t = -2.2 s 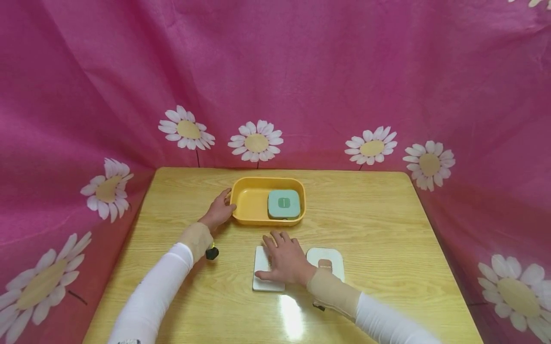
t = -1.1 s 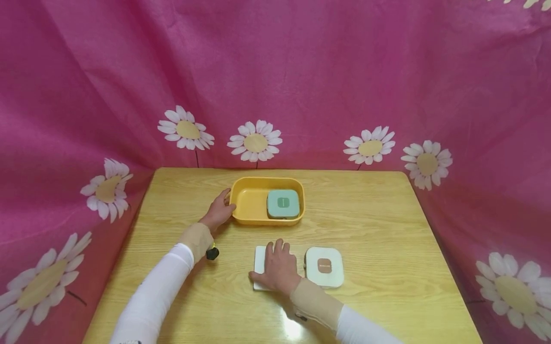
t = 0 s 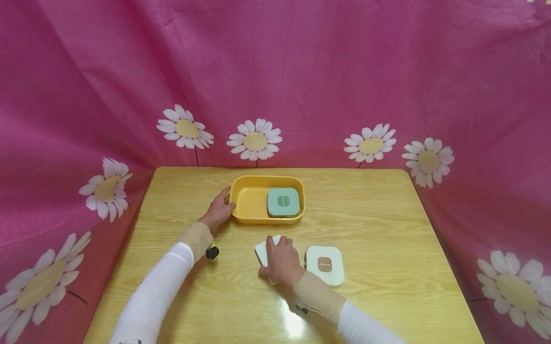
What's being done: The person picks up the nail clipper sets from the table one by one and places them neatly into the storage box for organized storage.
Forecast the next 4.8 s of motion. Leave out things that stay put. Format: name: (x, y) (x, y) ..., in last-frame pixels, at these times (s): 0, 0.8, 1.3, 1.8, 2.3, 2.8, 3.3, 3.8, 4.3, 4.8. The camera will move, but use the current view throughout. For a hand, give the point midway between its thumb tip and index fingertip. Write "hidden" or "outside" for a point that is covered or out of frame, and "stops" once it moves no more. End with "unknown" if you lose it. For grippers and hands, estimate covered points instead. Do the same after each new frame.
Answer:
white rectangular nail clipper box: (274, 259) (274, 254) (274, 247) (276, 224) (271, 206) (269, 198) (264, 196) (257, 192) (249, 199) (250, 202)
right hand: (271, 254) (271, 250) (271, 241) (273, 216) (269, 201) (265, 194) (262, 189) (256, 184) (248, 192) (248, 196)

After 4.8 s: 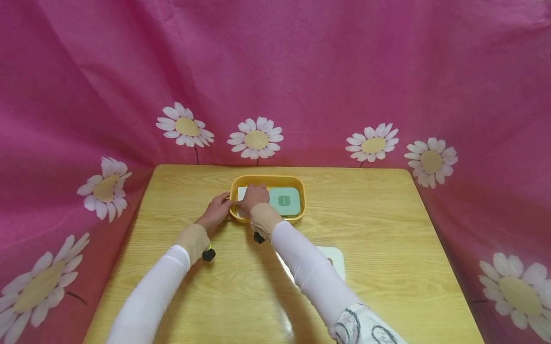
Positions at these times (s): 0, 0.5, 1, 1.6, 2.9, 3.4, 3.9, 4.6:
right hand: (249, 195) (250, 199) (252, 199) (255, 197) (296, 213) (320, 247) (325, 264) (325, 266)

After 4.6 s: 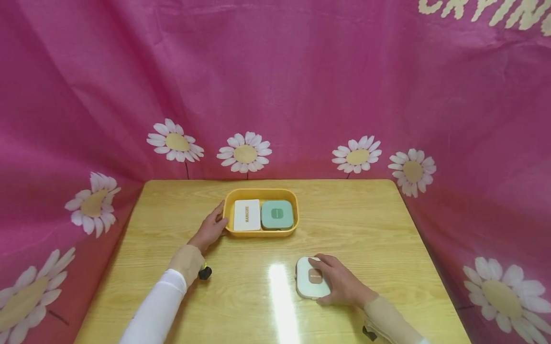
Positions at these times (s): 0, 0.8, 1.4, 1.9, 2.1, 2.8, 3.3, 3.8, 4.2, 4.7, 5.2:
white rounded nail clipper case with brown label: (314, 277) (314, 277) (313, 276) (314, 271) (314, 266) (313, 248) (312, 244) (307, 236) (301, 233) (296, 228) (291, 220)
right hand: (315, 275) (314, 274) (314, 274) (315, 270) (315, 264) (314, 247) (312, 243) (308, 236) (303, 232) (299, 227) (293, 221)

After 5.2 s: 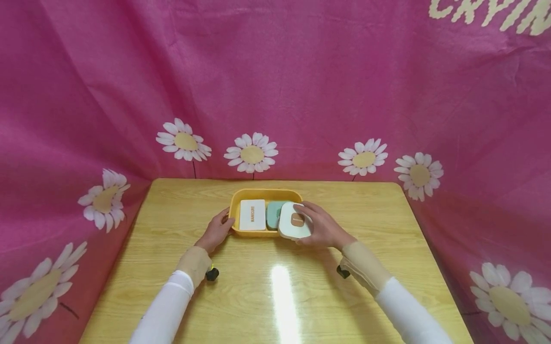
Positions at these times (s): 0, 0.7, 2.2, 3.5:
white rounded nail clipper case with brown label: (296, 221) (290, 217) (282, 211) (284, 212)
right hand: (298, 222) (292, 218) (284, 211) (287, 212)

